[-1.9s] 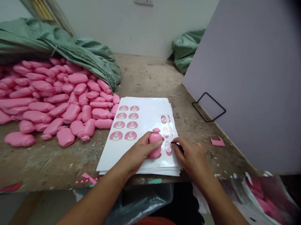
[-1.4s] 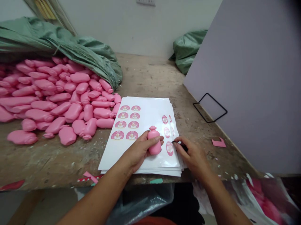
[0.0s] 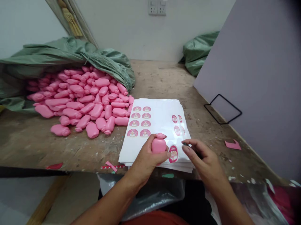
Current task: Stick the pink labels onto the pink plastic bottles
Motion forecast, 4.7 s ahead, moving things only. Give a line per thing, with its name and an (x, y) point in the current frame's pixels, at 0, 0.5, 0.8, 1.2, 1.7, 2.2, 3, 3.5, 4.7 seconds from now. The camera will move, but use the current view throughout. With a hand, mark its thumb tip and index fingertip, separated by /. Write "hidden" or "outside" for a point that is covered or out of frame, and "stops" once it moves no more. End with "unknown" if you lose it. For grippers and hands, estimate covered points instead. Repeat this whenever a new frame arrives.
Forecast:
pink plastic bottle: (159, 146) (161, 155) (162, 156) (162, 156) (161, 156) (162, 155) (160, 155) (161, 158) hidden
oval pink label: (173, 154) (172, 159) (165, 160) (164, 159) (164, 159) (164, 157) (163, 157) (161, 158) hidden
small black blade tool: (189, 146) (185, 151) (179, 153) (177, 152) (177, 152) (176, 151) (179, 151) (182, 148) (187, 135)
left hand: (173, 153)/(165, 139) (160, 138)/(168, 139) (155, 137)/(169, 141) (155, 138)/(169, 140) (159, 143)/(168, 140) (159, 142)/(169, 140) (166, 151)/(168, 140) (165, 156)/(169, 143) (179, 154)/(179, 137)
right hand: (182, 148)/(181, 146) (176, 153)/(176, 154) (168, 154)/(168, 157) (167, 153)/(166, 155) (167, 153)/(166, 153) (167, 153)/(165, 153) (168, 151)/(173, 148) (171, 147)/(174, 149) (183, 133)/(181, 133)

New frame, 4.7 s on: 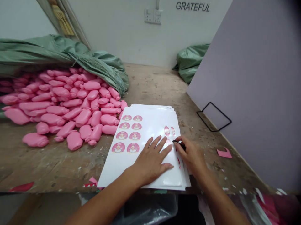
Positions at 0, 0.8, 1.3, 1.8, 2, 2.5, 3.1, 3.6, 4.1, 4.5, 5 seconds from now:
small black blade tool: (181, 144) (179, 142) (178, 143) (176, 152) (187, 146) (180, 145) (182, 145) (175, 155) (174, 155) (174, 155) (174, 165)
left hand: (173, 167)/(173, 148) (174, 168)/(173, 147) (173, 168)/(173, 147) (173, 170)/(168, 136) (173, 171)/(168, 136) (173, 170)/(171, 148) (173, 170)/(169, 150) (167, 164)/(169, 156) stops
right hand: (176, 143)/(175, 142) (174, 141)/(173, 140) (173, 142)/(173, 142) (170, 150)/(168, 143) (178, 145)/(176, 141) (175, 143)/(174, 143) (177, 144)/(176, 143) (178, 157)/(174, 154) (178, 156)/(173, 154) (177, 157)/(173, 154) (186, 142)/(179, 137)

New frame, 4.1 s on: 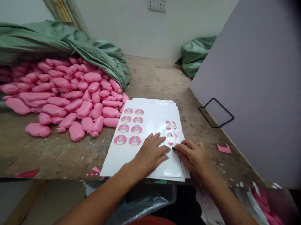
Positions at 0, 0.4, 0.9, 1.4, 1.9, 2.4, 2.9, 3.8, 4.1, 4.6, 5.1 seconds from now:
pink plastic bottle: (97, 126) (97, 126) (97, 126) (97, 126) (97, 126) (97, 126) (96, 123) (146, 157) (143, 158) (147, 158) (152, 162)
oval pink label: (170, 139) (170, 139) (176, 132) (162, 142) (173, 158) (173, 158) (173, 157) (165, 162) (163, 160) (164, 162) (161, 170)
small black blade tool: (175, 148) (175, 148) (175, 158) (174, 171) (190, 153) (189, 155) (188, 158) (180, 159) (177, 162) (178, 162) (181, 167)
left hand: (168, 157)/(170, 151) (168, 158)/(170, 151) (167, 157)/(169, 151) (156, 144)/(153, 137) (168, 161)/(164, 148) (115, 144)/(120, 135) (95, 125)/(93, 124) (148, 160)/(141, 145) (147, 156)/(143, 141) (158, 164)/(153, 147) (142, 149)/(155, 146)
right hand: (179, 150)/(174, 148) (178, 150)/(174, 148) (188, 136)/(181, 132) (168, 171)/(164, 151) (174, 151)/(175, 154) unknown

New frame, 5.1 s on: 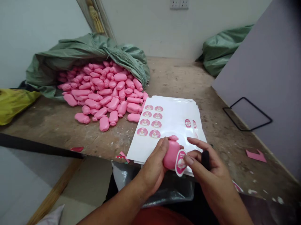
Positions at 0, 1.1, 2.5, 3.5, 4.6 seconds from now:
pink plastic bottle: (172, 154) (173, 154) (173, 176) (164, 148) (164, 150)
oval pink label: (181, 162) (175, 156) hidden (165, 148) (166, 151)
small black blade tool: (205, 160) (196, 154) (203, 145) (175, 164) (185, 167)
left hand: (165, 139)/(176, 139) (171, 143)/(178, 139) (179, 183)/(189, 175) (160, 136)/(166, 133) (162, 140)/(167, 139)
right hand: (186, 154)/(189, 141) (179, 151)/(184, 138) (192, 143)/(189, 138) (177, 168)/(171, 160) (172, 166)/(169, 159)

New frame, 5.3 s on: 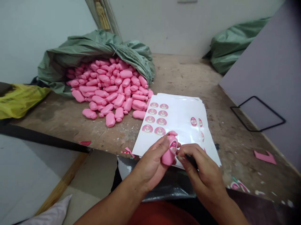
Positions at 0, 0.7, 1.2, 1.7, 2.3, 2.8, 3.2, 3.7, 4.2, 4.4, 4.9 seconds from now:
pink plastic bottle: (169, 149) (167, 144) (178, 149) (172, 145) (172, 145) (171, 145) (171, 145) (170, 145) (167, 142) stops
oval pink label: (173, 147) (169, 147) (180, 160) (175, 150) (176, 149) (174, 149) (173, 148) (174, 148) (171, 147) (171, 149) (168, 147)
small black blade tool: (190, 161) (205, 163) (194, 155) (192, 155) (192, 156) (185, 152) (184, 153) (187, 153) (186, 153) (185, 155) (184, 152)
left hand: (169, 138)/(177, 133) (164, 137)/(172, 130) (177, 151)/(180, 136) (167, 140)/(171, 129) (167, 138)/(173, 131) (170, 137)/(174, 132) (169, 136)/(173, 132) (167, 136)/(172, 132) (165, 135)/(168, 127) (159, 131)/(164, 125) (162, 135)/(165, 126)
right hand: (182, 158)/(178, 159) (190, 160)/(183, 155) (183, 152)/(180, 164) (178, 149)/(182, 161) (178, 151)/(183, 159) (174, 151)/(178, 157) (173, 151)/(177, 157) (173, 150)/(179, 157) (172, 150)/(177, 158) (171, 150)/(178, 159) (173, 148)/(174, 159)

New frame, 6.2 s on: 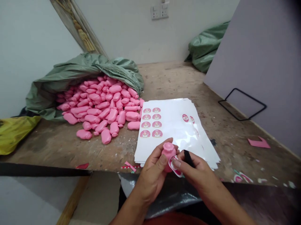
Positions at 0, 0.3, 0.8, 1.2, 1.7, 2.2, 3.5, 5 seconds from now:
pink plastic bottle: (169, 157) (169, 156) (167, 155) (165, 155) (160, 152) (157, 153) (167, 161) (168, 158)
oval pink label: (176, 166) (176, 162) (173, 158) (170, 160) (172, 156) (173, 156) (173, 167) (172, 160)
small black blade tool: (188, 159) (190, 158) (191, 160) (189, 163) (191, 158) (192, 166) (190, 156) (186, 150)
left hand: (167, 153)/(170, 140) (162, 146)/(166, 138) (158, 145)/(166, 140) (158, 144)/(165, 140) (171, 155)/(163, 139) (170, 154)/(160, 139) (156, 143)/(170, 144) (173, 157)/(172, 142)
right hand: (173, 161)/(179, 166) (174, 157)/(181, 168) (176, 158)/(175, 163) (174, 161)/(171, 161) (176, 157)/(175, 160) (180, 164)/(175, 154) (178, 158)/(176, 163) (174, 154)/(174, 155)

